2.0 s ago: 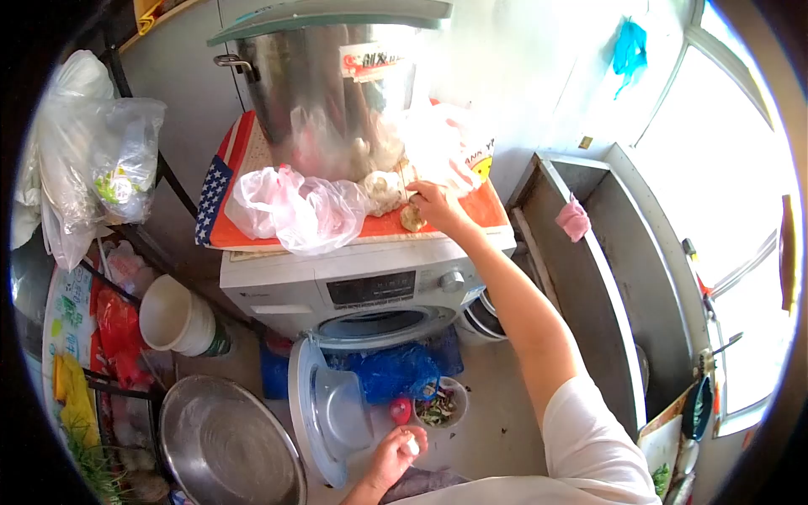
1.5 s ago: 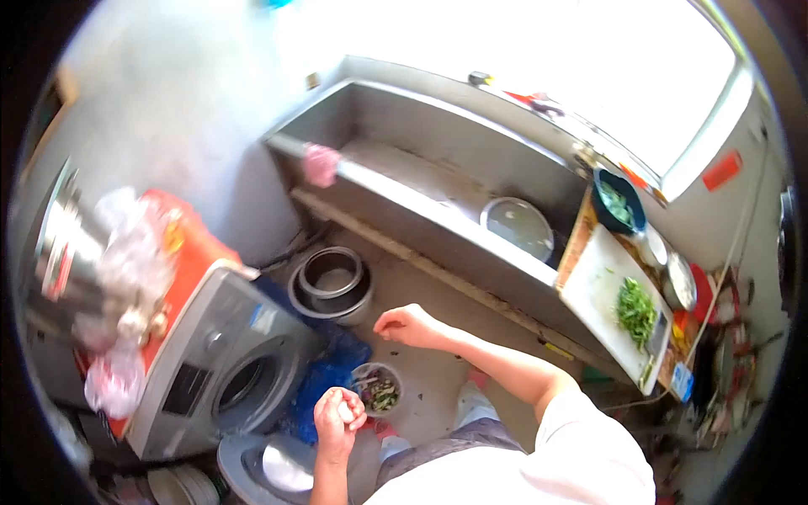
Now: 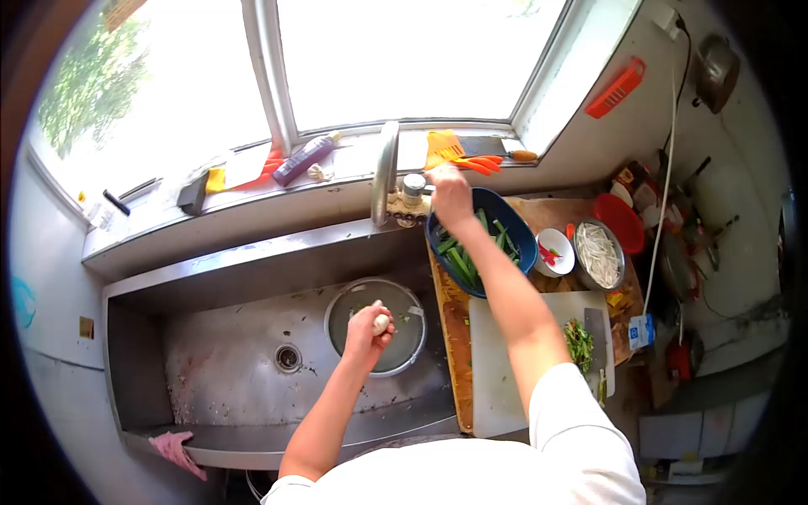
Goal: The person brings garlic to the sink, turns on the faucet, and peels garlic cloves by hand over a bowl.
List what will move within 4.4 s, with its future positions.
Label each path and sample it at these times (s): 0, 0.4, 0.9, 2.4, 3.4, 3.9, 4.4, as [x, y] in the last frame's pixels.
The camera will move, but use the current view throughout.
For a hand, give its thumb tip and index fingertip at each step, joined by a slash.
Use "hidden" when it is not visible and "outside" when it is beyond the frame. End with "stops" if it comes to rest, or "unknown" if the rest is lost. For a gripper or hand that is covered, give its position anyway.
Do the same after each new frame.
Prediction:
white garlic cloves: [380, 324] hidden hidden [393, 306] stops
left hand: [376, 308]/[383, 310] [374, 287]/[369, 276] [357, 263]/[368, 258] [385, 309]/[386, 302] [368, 300]/[367, 298] [383, 307]/[381, 305] [376, 310]/[371, 313]
right hand: [436, 181]/[428, 177] [375, 278]/[370, 269] [367, 280]/[364, 269] [387, 312]/[390, 296] [391, 307]/[384, 293] [384, 311]/[388, 292] [386, 313]/[390, 310]

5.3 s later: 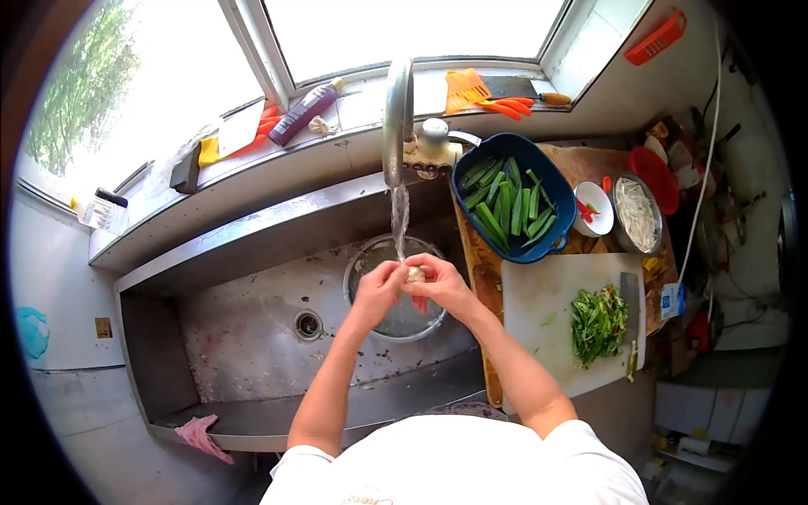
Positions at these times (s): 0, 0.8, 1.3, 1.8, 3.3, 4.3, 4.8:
white garlic cloves: [414, 274] [412, 272] [404, 258] hidden [416, 279] [407, 271] [399, 273]
left hand: [401, 265]/[405, 273] [396, 264]/[407, 267] [391, 247]/[398, 252] [409, 263]/[405, 275] [401, 260]/[403, 271] [390, 256]/[390, 268] [387, 261]/[391, 271]
right hand: [408, 284]/[404, 268] [417, 249]/[409, 264] [397, 264]/[404, 253] [410, 247]/[412, 255] [410, 263]/[399, 261] [397, 272]/[406, 258] [396, 279]/[401, 258]

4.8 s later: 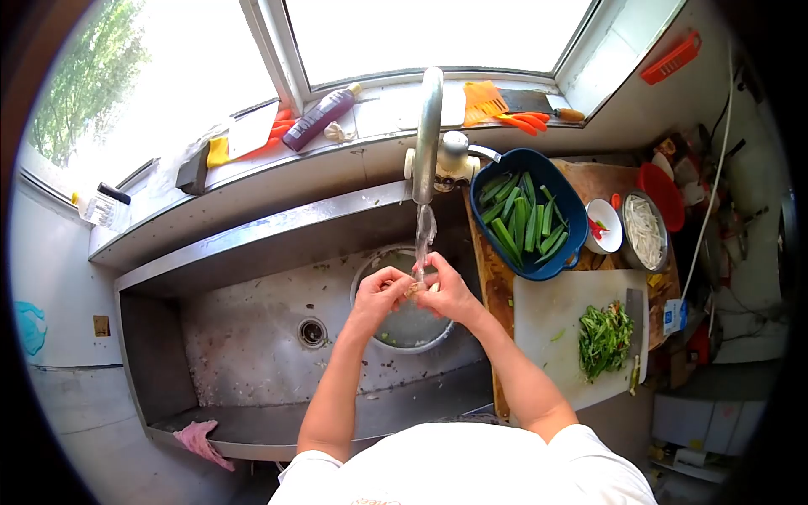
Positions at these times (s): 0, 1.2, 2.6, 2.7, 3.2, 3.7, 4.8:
white garlic cloves: [417, 288] [414, 285] [405, 311] [410, 317] hidden hidden hidden
left hand: [405, 276]/[409, 285] [409, 275]/[408, 285] [404, 288]/[412, 291] [413, 297]/[420, 304] [430, 317]/[430, 326] [412, 303]/[416, 314] [404, 280]/[404, 282]
right hand: [414, 294]/[419, 273] [416, 285]/[414, 278] [433, 283]/[434, 282] [429, 289]/[431, 288] [430, 311]/[428, 308] [414, 292]/[411, 297] [413, 270]/[403, 274]

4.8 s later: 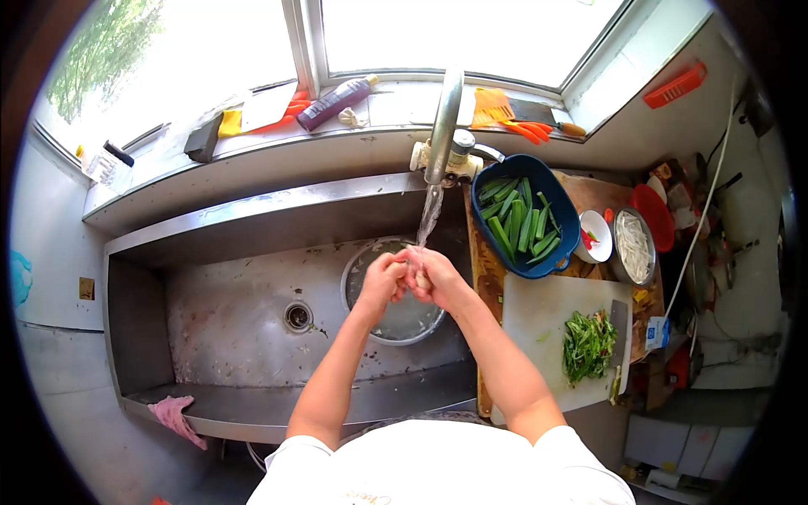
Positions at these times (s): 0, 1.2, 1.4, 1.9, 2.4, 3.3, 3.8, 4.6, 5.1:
white garlic cloves: hidden [402, 283] [396, 284] [407, 276] [414, 282] [403, 287] [397, 290] [405, 303] [407, 275]
left hand: [402, 264]/[402, 266] [417, 273]/[413, 284] [415, 275]/[410, 284] [394, 275]/[398, 268] [408, 272]/[412, 279] [404, 269]/[409, 274] [404, 273]/[408, 281] [411, 287]/[419, 294] [399, 275]/[403, 284]
right hand: [412, 255]/[402, 258] [419, 275]/[421, 277] [420, 273]/[421, 278] [430, 262]/[414, 260] [426, 274]/[413, 271] [409, 275]/[414, 271] [410, 280]/[408, 275] [415, 288]/[414, 283] [421, 267]/[412, 266]

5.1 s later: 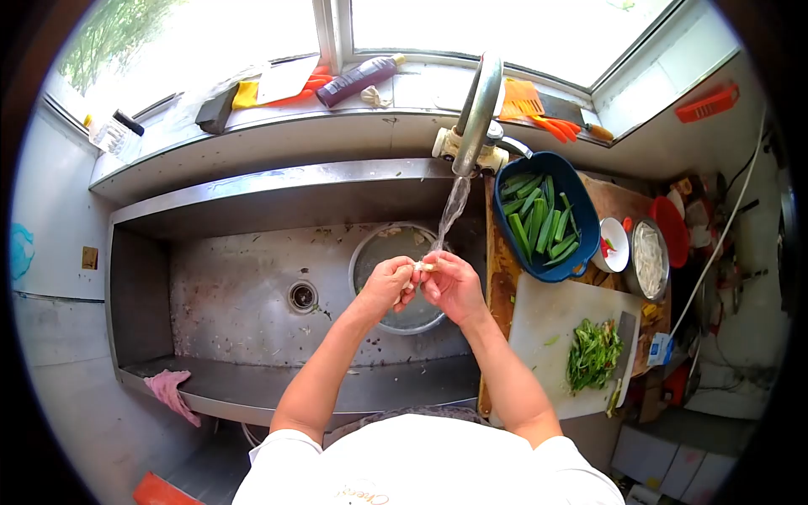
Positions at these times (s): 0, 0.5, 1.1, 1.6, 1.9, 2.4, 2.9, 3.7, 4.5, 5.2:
white garlic cloves: [422, 268] [446, 254] [437, 279] [427, 303] [443, 347] [417, 367] [410, 360] [441, 350] [421, 354] [429, 351]
left hand: [414, 267]/[416, 277] [408, 269]/[403, 281] [433, 264]/[434, 267] [432, 302]/[432, 300] [438, 344]/[438, 340] [414, 360]/[413, 357] [419, 360]/[415, 358] [403, 345]/[399, 348] [420, 346]/[415, 347] [425, 346]/[424, 345]
right hand: [437, 261]/[428, 259] [453, 252]/[445, 247] [513, 165]/[520, 157] [453, 311]/[447, 302] [451, 352]/[448, 344] [430, 370]/[424, 363] [421, 367]/[421, 358] [449, 354]/[442, 346] [426, 359]/[426, 352] [435, 354]/[428, 340]

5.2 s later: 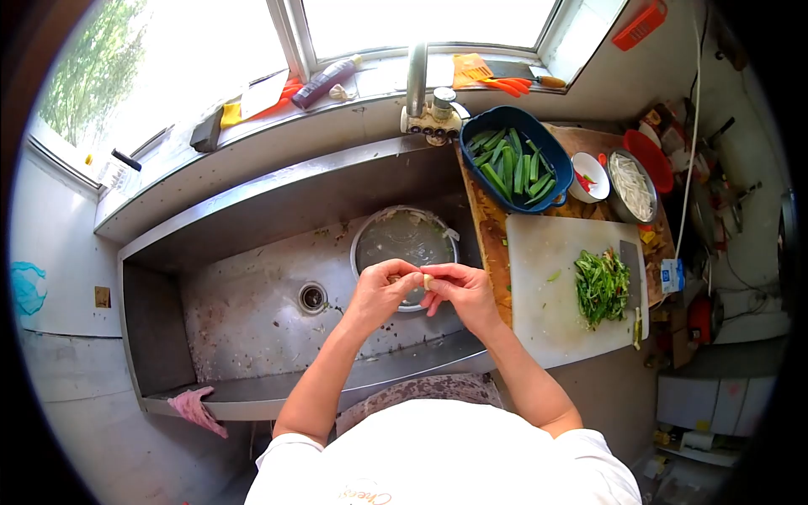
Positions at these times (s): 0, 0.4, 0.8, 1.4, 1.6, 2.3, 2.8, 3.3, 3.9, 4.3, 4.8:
white garlic cloves: [425, 280] [421, 279] [426, 268] [430, 267] [436, 264] [421, 271] [424, 268] [431, 266] [431, 268] [406, 278] [425, 273]
left hand: [420, 274]/[420, 276] [417, 269]/[413, 274] [413, 267]/[410, 272] [418, 264]/[417, 266] [405, 263]/[403, 266] [416, 272]/[411, 271] [409, 275]/[408, 276] [389, 265]/[386, 259] [396, 260]/[392, 259] [426, 280]/[418, 278] [423, 260]/[419, 273]
right hand: [432, 281]/[423, 270] [428, 283]/[420, 272] [431, 271]/[426, 258] [428, 274]/[431, 261] [433, 271]/[442, 259] [426, 275]/[431, 270] [436, 263]/[428, 260] [438, 263]/[436, 258] [434, 268]/[430, 264] [430, 273]/[424, 273] [424, 281]/[419, 264]

